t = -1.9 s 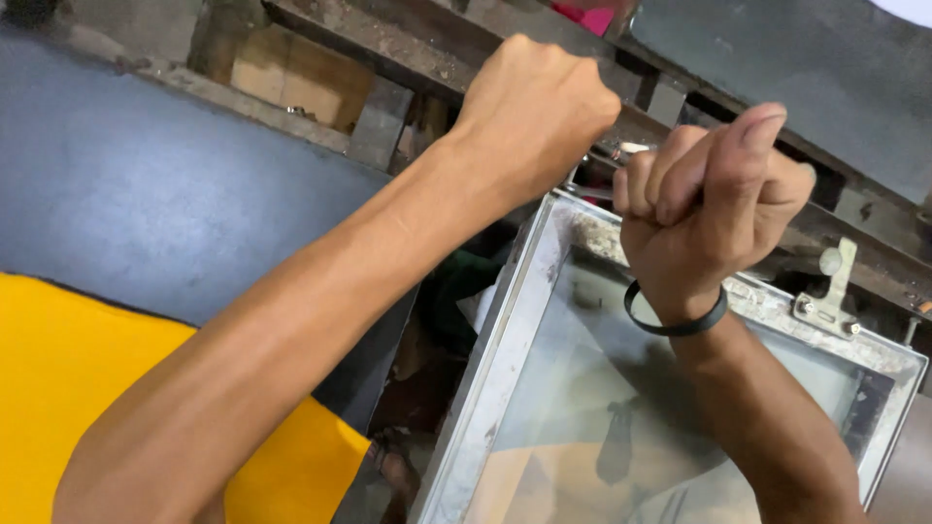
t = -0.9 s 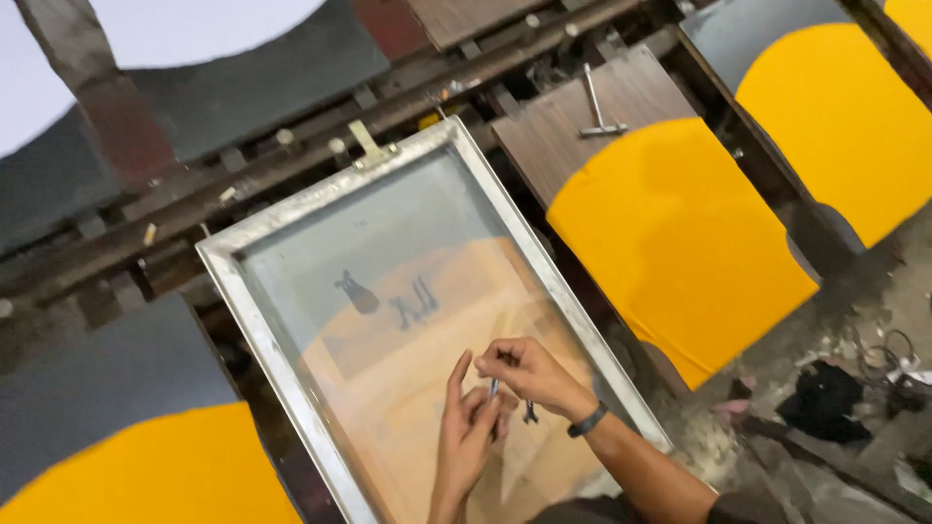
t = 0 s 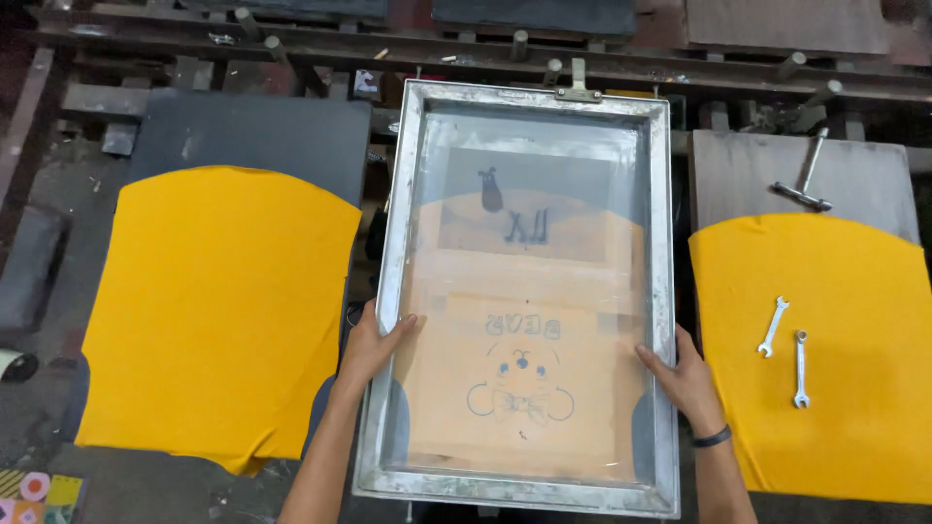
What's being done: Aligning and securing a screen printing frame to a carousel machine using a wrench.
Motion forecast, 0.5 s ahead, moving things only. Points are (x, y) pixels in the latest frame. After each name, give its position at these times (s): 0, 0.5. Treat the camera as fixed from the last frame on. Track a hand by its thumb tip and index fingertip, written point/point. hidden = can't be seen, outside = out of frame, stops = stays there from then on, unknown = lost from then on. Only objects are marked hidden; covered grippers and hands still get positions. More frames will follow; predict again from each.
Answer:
left hand: (419, 320)/(382, 303) (403, 337)/(377, 317)
right hand: (641, 344)/(673, 321) (653, 367)/(674, 338)

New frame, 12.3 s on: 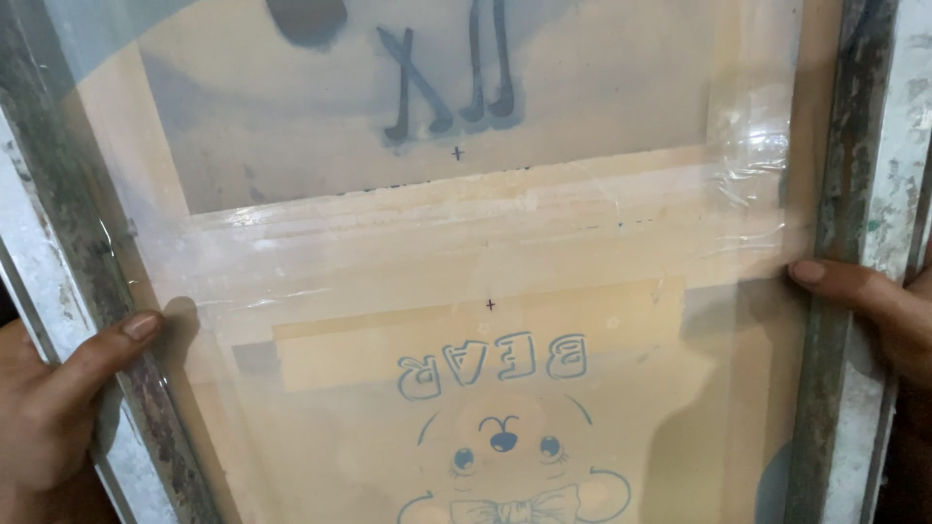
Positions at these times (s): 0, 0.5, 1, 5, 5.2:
aluminum screen printing frame: (481, 240) (487, 231) (471, 221) (475, 200) (472, 204)
left hand: (146, 322)/(150, 291) (140, 319)/(128, 294) (107, 280)/(130, 235) (99, 287)/(124, 234) (53, 311)/(115, 300)

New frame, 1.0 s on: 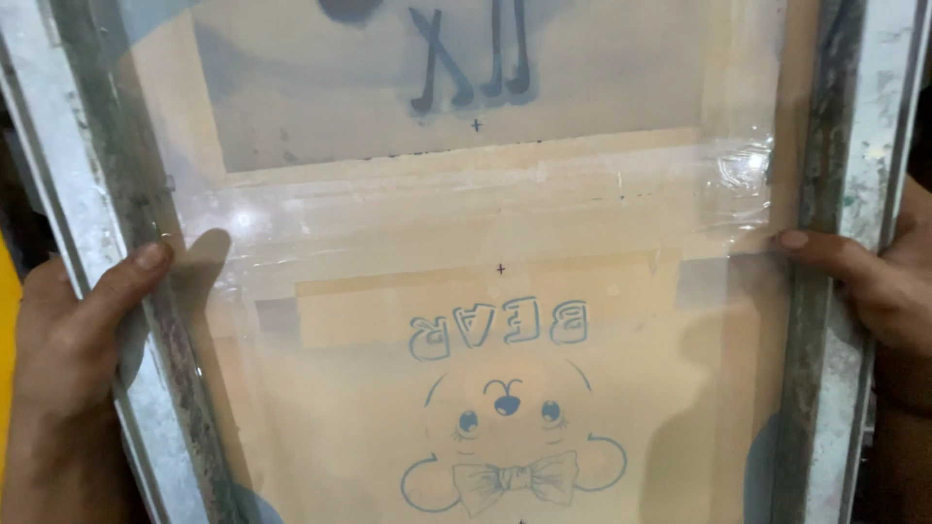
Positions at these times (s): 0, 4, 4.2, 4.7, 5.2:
aluminum screen printing frame: (489, 207) (495, 186) (492, 189) (492, 193) (491, 196)
left hand: (150, 246)/(168, 209) (145, 250)/(165, 206) (105, 268)/(154, 266) (144, 279)/(172, 219) (145, 280)/(167, 223)
right hand: (791, 226)/(803, 189) (803, 230)/(832, 147) (802, 230)/(822, 162) (801, 234)/(815, 164) (798, 237)/(818, 172)

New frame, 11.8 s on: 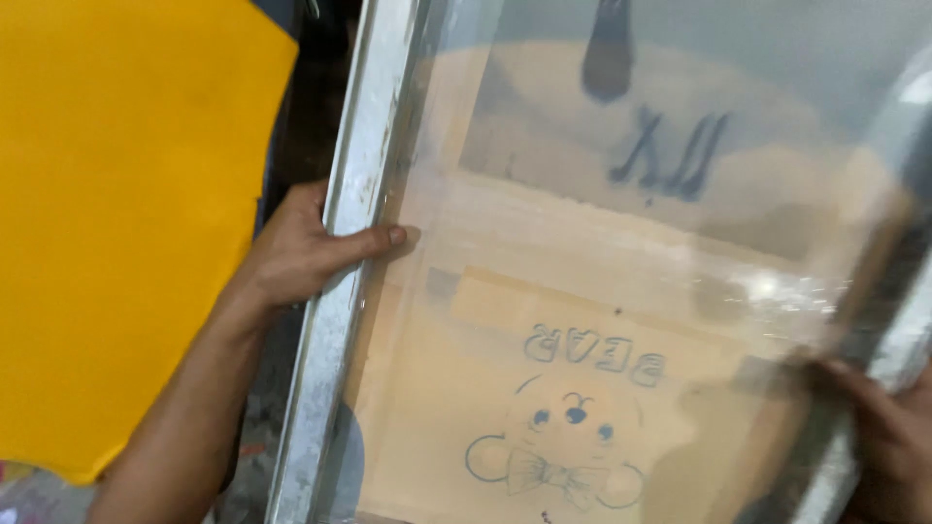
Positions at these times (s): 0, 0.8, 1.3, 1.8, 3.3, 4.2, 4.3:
aluminum screen printing frame: (633, 255) (622, 237) (634, 226) (657, 266) (676, 264) (673, 247) (676, 249)
left hand: (402, 235)/(396, 222) (388, 214)/(363, 184) (388, 205)/(353, 194) (380, 211)/(333, 102) (385, 197)/(326, 36) stops
right hand: (820, 362)/(849, 329) outside outside outside outside outside outside

